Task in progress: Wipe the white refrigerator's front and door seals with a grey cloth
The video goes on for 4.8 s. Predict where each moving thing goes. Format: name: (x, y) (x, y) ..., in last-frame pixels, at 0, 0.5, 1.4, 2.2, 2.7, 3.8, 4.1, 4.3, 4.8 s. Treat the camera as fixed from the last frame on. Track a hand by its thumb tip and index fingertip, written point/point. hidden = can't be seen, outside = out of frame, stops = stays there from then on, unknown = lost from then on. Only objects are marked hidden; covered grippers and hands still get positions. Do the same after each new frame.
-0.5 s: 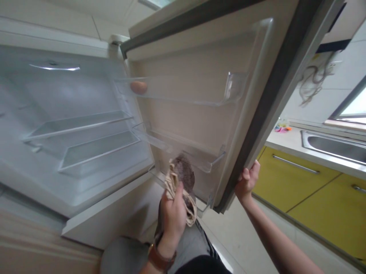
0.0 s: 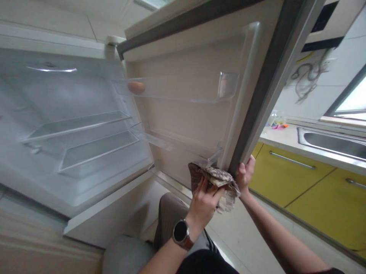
grey-brown patterned cloth: (215, 183) (205, 190) (184, 190) stops
left hand: (215, 196)/(226, 184) (207, 204)/(212, 202) (188, 194)/(188, 192) stops

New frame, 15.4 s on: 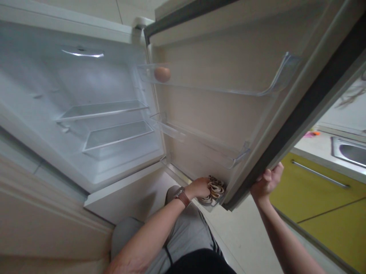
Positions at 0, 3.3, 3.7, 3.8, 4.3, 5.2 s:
grey-brown patterned cloth: (213, 190) (227, 170) (234, 188) (230, 191) (281, 182) (222, 175)
white refrigerator door: (223, 107) (216, 101) (216, 101) (216, 101) (217, 100) (219, 102)
left hand: (209, 194)/(212, 193) (214, 169)/(221, 165) unknown

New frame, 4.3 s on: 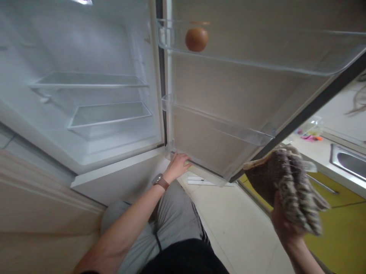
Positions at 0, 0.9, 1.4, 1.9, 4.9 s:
grey-brown patterned cloth: (286, 186) (221, 171) (189, 160) (205, 165) (211, 166)
white refrigerator door: (232, 88) (233, 90) (235, 89) (234, 90) (235, 97)
left hand: (191, 164)/(191, 162) (179, 162)/(182, 155) (174, 169)/(180, 157) (174, 168)/(180, 155) (171, 169)/(179, 155)
right hand: (269, 193)/(277, 182) (209, 163)/(209, 164) (177, 152)/(182, 152) (194, 161)/(196, 163) (215, 167)/(211, 161)

